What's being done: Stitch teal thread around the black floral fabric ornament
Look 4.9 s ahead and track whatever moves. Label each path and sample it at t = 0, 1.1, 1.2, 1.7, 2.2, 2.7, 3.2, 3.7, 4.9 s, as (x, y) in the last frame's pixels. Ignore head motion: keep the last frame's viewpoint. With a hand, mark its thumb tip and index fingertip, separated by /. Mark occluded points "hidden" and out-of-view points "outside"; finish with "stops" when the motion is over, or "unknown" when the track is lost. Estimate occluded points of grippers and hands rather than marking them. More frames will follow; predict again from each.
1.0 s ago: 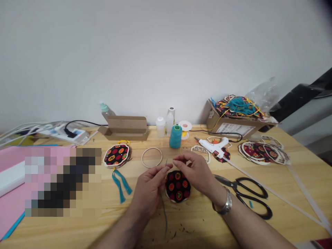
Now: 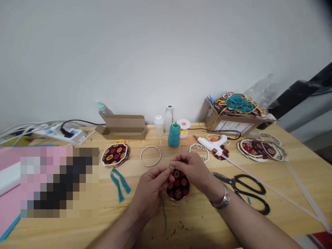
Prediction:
teal thread bundle: (163, 203) (164, 204) (163, 203) (173, 166) (179, 156) (172, 170) (169, 172) (168, 184) (161, 215)
left hand: (171, 169)/(173, 174) (172, 170)/(173, 173) (172, 170)/(175, 174) (173, 172)/(175, 175) (159, 167)/(156, 156) (172, 173)/(183, 181) (171, 171)/(175, 182) (170, 170)/(173, 177) (173, 172)/(174, 184)
right hand: (171, 163)/(171, 166) (169, 165)/(166, 168) (170, 168)/(167, 170) (179, 153)/(180, 156) (199, 137)/(198, 143) (179, 159)/(177, 162) (170, 190)/(168, 198) (172, 222)/(173, 232) (167, 173)/(166, 175)

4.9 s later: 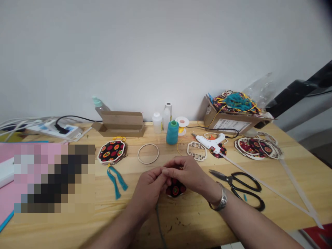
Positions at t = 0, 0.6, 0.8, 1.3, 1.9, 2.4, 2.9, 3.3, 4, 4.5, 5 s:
black scissors: (236, 185) (236, 185) (236, 185) (236, 185) (233, 184) (224, 186) (212, 182) (198, 177) (193, 177) stops
left hand: (171, 170)/(171, 182) (171, 169)/(171, 179) (170, 168)/(170, 179) (168, 167)/(171, 172) (167, 167)/(170, 170) (167, 167)/(171, 172) (167, 167)/(170, 170) (167, 167)/(170, 169) (171, 170)/(173, 175) stops
right hand: (164, 171)/(163, 172) (168, 164)/(167, 169) (169, 160)/(169, 166) (220, 176)/(219, 180) (244, 186)/(233, 175) (229, 193)/(224, 186) unknown

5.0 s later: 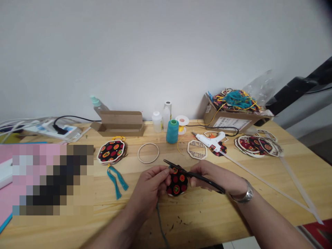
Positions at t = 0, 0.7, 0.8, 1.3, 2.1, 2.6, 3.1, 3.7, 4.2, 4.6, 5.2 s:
teal thread bundle: (158, 209) (158, 206) (158, 206) (158, 206) (158, 207) (159, 206) (158, 207) (157, 203) stops
black scissors: (194, 176) (205, 182) (213, 182) (232, 180) stops
left hand: (171, 169)/(174, 173) (166, 164)/(168, 168) (166, 164)/(169, 168) (166, 165)/(169, 169) (167, 165)/(169, 168) (167, 165)/(168, 168) (167, 165)/(170, 168) (161, 161)/(167, 163) stops
right hand: (187, 184)/(197, 191) (205, 192)/(212, 187) (215, 188)/(219, 186) (235, 179)/(236, 181) (177, 162)/(175, 166) (176, 158)/(176, 163) (180, 149)/(177, 152) (167, 177)/(163, 176) (168, 178)/(162, 176) (168, 181)/(163, 179) (166, 180)/(162, 179)

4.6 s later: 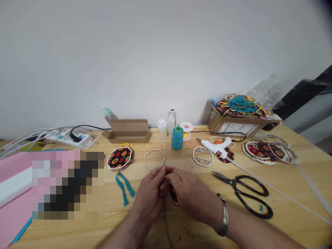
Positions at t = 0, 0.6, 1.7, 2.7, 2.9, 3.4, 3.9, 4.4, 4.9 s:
teal thread bundle: (165, 209) (163, 210) (162, 210) (170, 188) (175, 171) (174, 174) (169, 188) (170, 189) (170, 206)
left hand: (167, 166)/(173, 169) (166, 167)/(172, 170) (169, 168)/(173, 173) (176, 173)/(179, 181) (175, 173)/(179, 175) (174, 174)/(183, 183) (175, 173)/(179, 180) stops
right hand: (174, 188)/(169, 186) (173, 187)/(168, 186) (172, 175)/(171, 166) (178, 159)/(177, 165) (185, 154)/(184, 160) (182, 168)/(180, 172) (175, 209)/(171, 216) outside outside

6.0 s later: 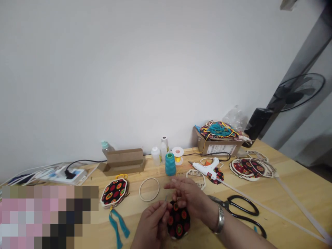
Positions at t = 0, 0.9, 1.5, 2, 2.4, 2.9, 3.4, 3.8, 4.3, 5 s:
teal thread bundle: (164, 225) (161, 238) (161, 246) outside outside outside outside outside outside outside
teal thread spool: (170, 164) (170, 164) (170, 164) (170, 164) (171, 164) (172, 157) (171, 156) stops
left hand: (171, 202)/(171, 207) (168, 202)/(170, 209) (167, 203)/(169, 210) (167, 203)/(169, 211) (168, 205)/(170, 213) (169, 206)/(171, 214) (169, 205)/(172, 213) (169, 205)/(172, 213) (174, 208)/(176, 219) (173, 206)/(175, 213)
right hand: (171, 180)/(170, 184) (175, 151)/(174, 153) (186, 126)/(180, 127) unknown

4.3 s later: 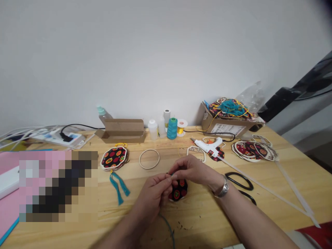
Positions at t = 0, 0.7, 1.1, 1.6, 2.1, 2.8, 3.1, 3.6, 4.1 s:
black scissors: (236, 185) (236, 185) (236, 185) (228, 183) (213, 207) (196, 199) (193, 195) (194, 195) (192, 193)
left hand: (173, 177)/(175, 186) (172, 175)/(174, 181) (170, 173)/(172, 179) (168, 172)/(171, 178) (169, 172)/(171, 178) (173, 174)/(175, 182) stops
right hand: (172, 177)/(169, 177) (173, 170)/(173, 175) (207, 163)/(204, 165) (238, 191)/(230, 182) (210, 219)/(202, 207) (184, 199)/(196, 209) (181, 196)/(185, 206) (183, 195)/(188, 204) (181, 197)/(189, 208)

